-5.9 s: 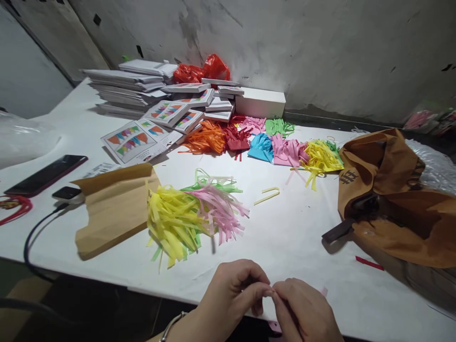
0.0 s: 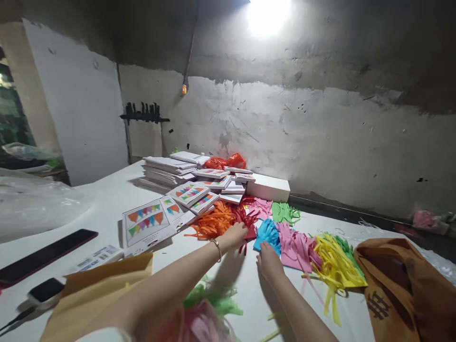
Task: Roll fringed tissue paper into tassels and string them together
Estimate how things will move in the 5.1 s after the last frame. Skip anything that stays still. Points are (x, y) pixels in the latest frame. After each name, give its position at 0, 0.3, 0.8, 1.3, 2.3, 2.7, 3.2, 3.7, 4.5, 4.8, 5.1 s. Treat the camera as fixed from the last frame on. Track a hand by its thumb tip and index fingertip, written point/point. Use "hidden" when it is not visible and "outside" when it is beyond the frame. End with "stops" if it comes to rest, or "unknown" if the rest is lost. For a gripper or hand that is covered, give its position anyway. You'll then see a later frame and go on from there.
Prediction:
stack of red fringed tissue: (246, 224) (247, 218) (246, 188) (263, 223) (274, 210) (278, 237) (277, 239) stops
stack of blue fringed tissue: (267, 237) (268, 232) (252, 220) (244, 223) stops
stack of pink fringed tissue: (297, 249) (297, 249) (297, 249) (284, 246) (307, 237) stops
left hand: (252, 237)/(251, 232) (248, 229)/(248, 225) (246, 182)/(245, 180) (255, 226)/(254, 223) (272, 231)/(274, 228) (268, 259)/(273, 259) (260, 253)/(258, 253) (261, 257)/(259, 255) unknown
right hand: (255, 256)/(257, 246) (257, 254)/(260, 249) (244, 236)/(248, 231) (256, 262)/(257, 245) (299, 250)/(304, 252) (280, 260)/(278, 259) (265, 265)/(265, 261) (270, 263)/(273, 264) (275, 261)/(274, 267) (276, 261)/(278, 264) (285, 262)/(278, 255)

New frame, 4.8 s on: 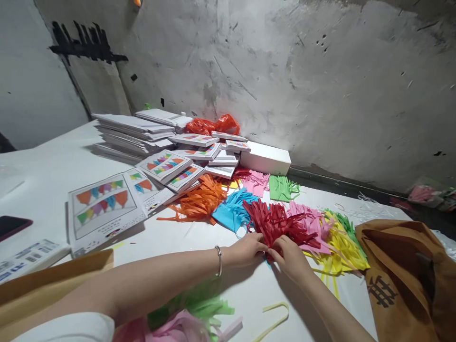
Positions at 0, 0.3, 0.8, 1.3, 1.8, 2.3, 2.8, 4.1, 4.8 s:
left hand: (267, 254)/(267, 254) (268, 252)/(270, 249) (268, 247)/(267, 245) (267, 242)/(266, 241) (266, 242)/(265, 242) (267, 242)/(265, 242) (266, 240)/(265, 241) (270, 244)/(267, 242) (270, 245)/(266, 243)
right hand: (272, 249)/(274, 252) (281, 249)/(274, 240) (270, 255)/(266, 254) (273, 261)/(270, 263) (281, 250)/(275, 256) (275, 246)/(272, 253) (268, 245)/(270, 247) (271, 244)/(273, 246) (271, 243)/(275, 247)

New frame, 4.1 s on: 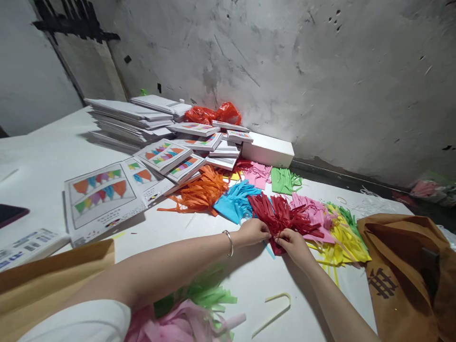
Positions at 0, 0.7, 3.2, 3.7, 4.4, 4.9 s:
brown fabric bag: (409, 274) (409, 274) hidden hidden (424, 297) (424, 297)
left hand: (271, 236)/(268, 233) (271, 237)/(268, 235) (286, 248)/(284, 249) (287, 259)/(283, 253) (260, 263)/(256, 261) (261, 250)/(260, 245)

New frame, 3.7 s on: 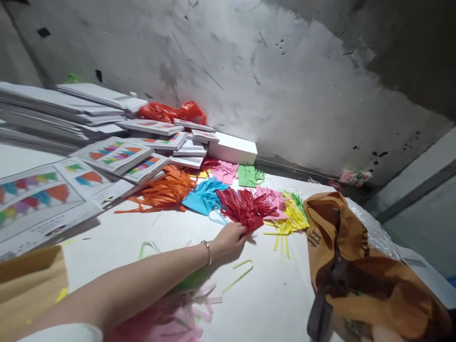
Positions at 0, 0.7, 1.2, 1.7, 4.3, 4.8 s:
stack of red fringed tissue: (244, 209) (246, 209) (246, 209) (246, 208) (247, 197) (247, 202)
left hand: (248, 237)/(246, 234) (227, 245)/(223, 245) (227, 235)/(226, 232) (242, 228)/(241, 224) (260, 223)/(259, 214) outside

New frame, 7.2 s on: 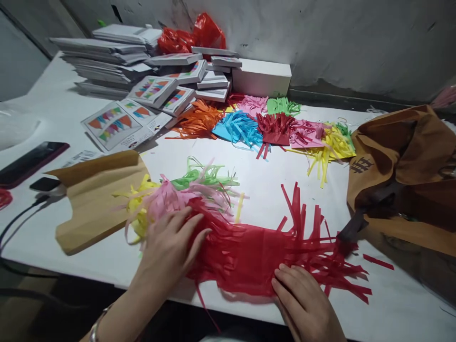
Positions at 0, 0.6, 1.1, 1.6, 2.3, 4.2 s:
red fringed tissue sheet: (255, 258) (265, 263) (260, 260) (259, 261) (256, 252) (255, 248)
left hand: (209, 232)/(210, 219) (247, 255)/(247, 264) (246, 239)/(243, 243) (251, 262)/(251, 267) (247, 253)/(241, 248) (252, 260)/(244, 260)
right hand: (281, 294)/(271, 283) (283, 263)/(281, 265) (275, 267)/(265, 256) (274, 272)/(263, 263) unknown

